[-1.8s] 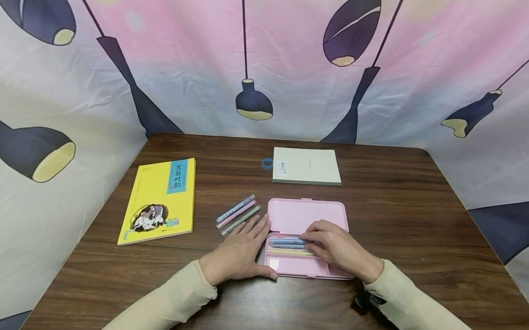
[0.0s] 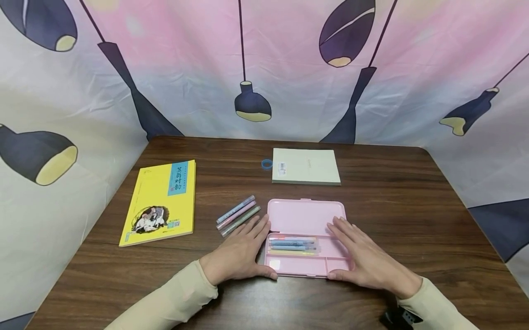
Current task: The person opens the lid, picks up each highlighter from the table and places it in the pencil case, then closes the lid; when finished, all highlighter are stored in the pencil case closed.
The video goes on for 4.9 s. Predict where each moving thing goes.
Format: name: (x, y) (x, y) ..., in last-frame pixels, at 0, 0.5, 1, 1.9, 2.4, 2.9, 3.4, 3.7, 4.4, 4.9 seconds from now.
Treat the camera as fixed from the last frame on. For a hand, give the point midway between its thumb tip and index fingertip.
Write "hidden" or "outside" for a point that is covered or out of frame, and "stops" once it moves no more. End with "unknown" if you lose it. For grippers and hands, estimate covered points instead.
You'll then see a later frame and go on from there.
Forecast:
purple highlighter: hidden hidden hidden (240, 234) (240, 234) (241, 233) (242, 233) (242, 235) (243, 231) (261, 237)

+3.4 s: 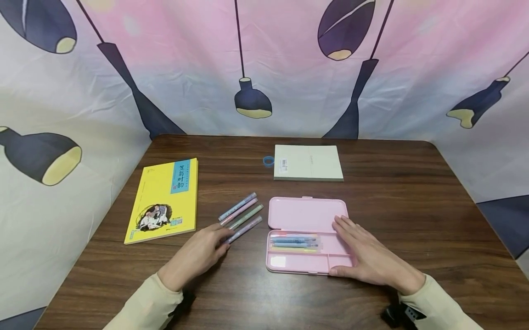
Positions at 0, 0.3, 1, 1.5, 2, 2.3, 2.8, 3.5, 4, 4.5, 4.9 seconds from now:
purple highlighter: (243, 231) (243, 233) (244, 229) (261, 234) (293, 250) (297, 258) (298, 260) stops
left hand: (225, 240) (223, 242) (223, 239) (241, 242) (274, 254) (278, 260) (280, 263) (280, 262) (280, 261) (278, 257) (256, 233)

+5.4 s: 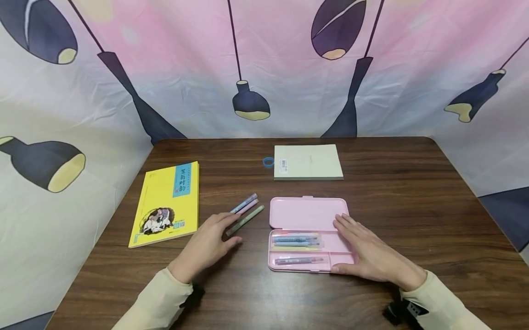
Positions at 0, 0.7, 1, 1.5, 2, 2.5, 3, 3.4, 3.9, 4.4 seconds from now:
green highlighter: (246, 220) (246, 220) (247, 220) (247, 221) (248, 223) (254, 224) (280, 234) (293, 248) (298, 254) (299, 256)
left hand: (234, 229) (230, 229) (229, 230) (229, 231) (228, 230) (236, 230) (260, 237) (272, 249) (277, 255) (275, 257)

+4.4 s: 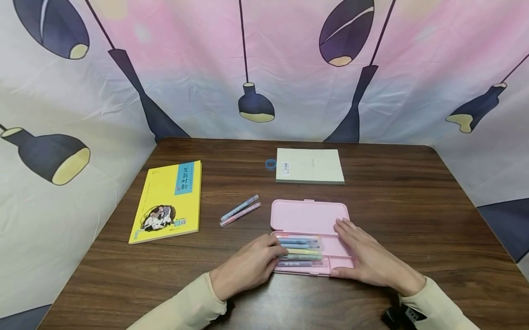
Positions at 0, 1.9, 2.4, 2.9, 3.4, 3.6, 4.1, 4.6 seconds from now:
left hand: (276, 259) (274, 248) (239, 221) (225, 219) (225, 221) stops

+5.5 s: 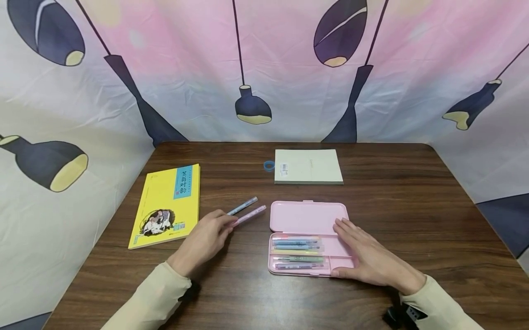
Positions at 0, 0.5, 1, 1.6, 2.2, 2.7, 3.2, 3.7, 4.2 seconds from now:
pink highlighter: (247, 217) (268, 225) (293, 244) (304, 261) stops
left hand: (228, 226) (248, 232) (274, 249) (283, 263) (283, 265) (283, 264) (283, 264) (282, 263) (273, 246)

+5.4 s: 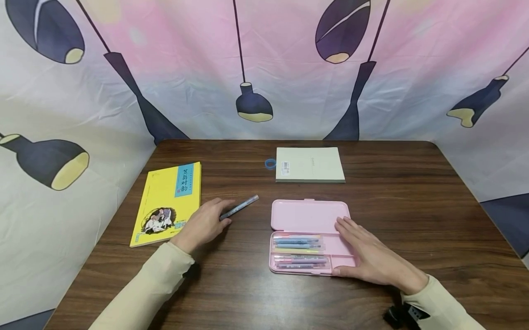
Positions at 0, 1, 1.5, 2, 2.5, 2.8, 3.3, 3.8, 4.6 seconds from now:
blue patterned highlighter: (240, 207) (241, 207) (242, 209) (243, 209) (255, 215) (270, 221) (293, 242) (305, 262) (303, 267)
left hand: (227, 212) (223, 215) (223, 215) (223, 215) (236, 219) (249, 226) (269, 243) (282, 262) (282, 267)

